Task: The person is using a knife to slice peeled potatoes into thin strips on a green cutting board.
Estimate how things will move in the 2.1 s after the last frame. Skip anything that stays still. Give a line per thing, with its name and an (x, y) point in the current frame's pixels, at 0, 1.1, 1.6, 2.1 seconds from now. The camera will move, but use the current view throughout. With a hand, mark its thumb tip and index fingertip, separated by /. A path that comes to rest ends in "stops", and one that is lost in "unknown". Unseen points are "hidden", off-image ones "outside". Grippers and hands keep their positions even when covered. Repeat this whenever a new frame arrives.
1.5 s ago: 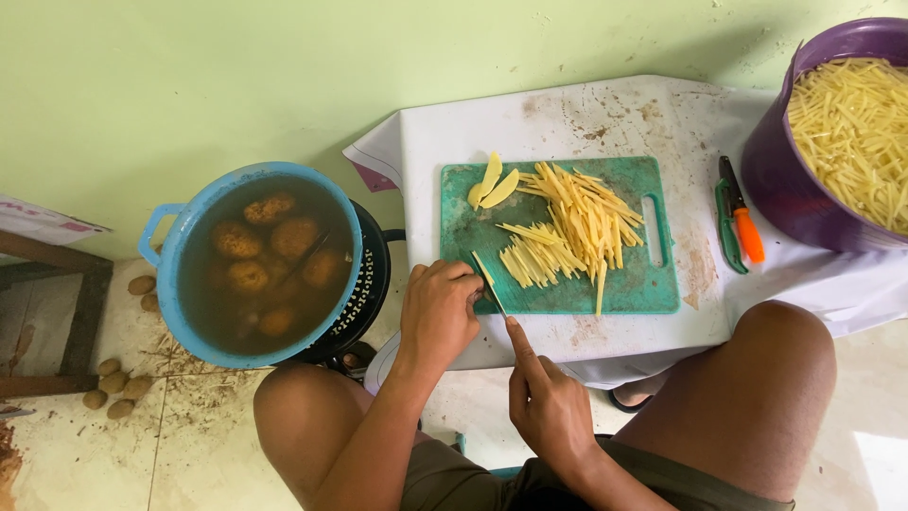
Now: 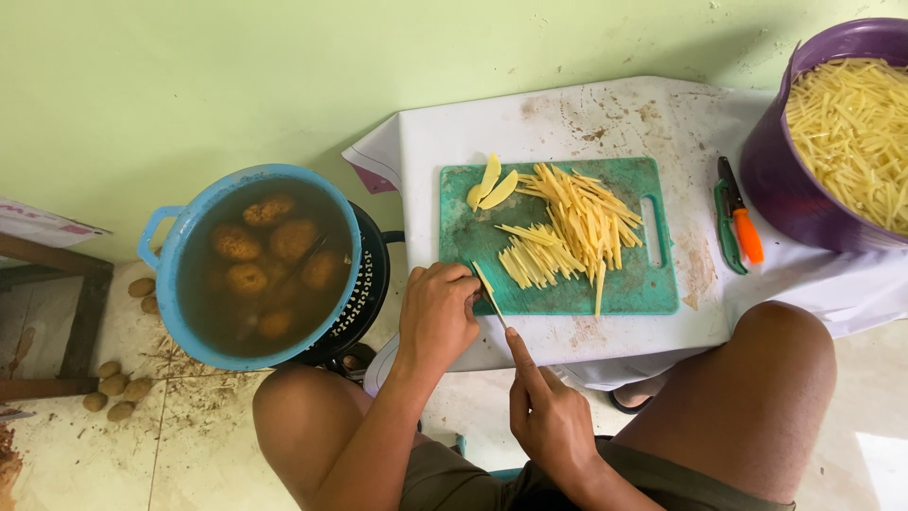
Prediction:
small kitchen knife: (497, 307) (491, 303) (503, 318) (518, 295)
thin potato strip: (482, 277) (477, 272) (487, 287) (495, 257)
right hand: (525, 381)/(517, 329) (519, 378)/(511, 324) (532, 390)/(524, 338) (544, 357)/(531, 315)

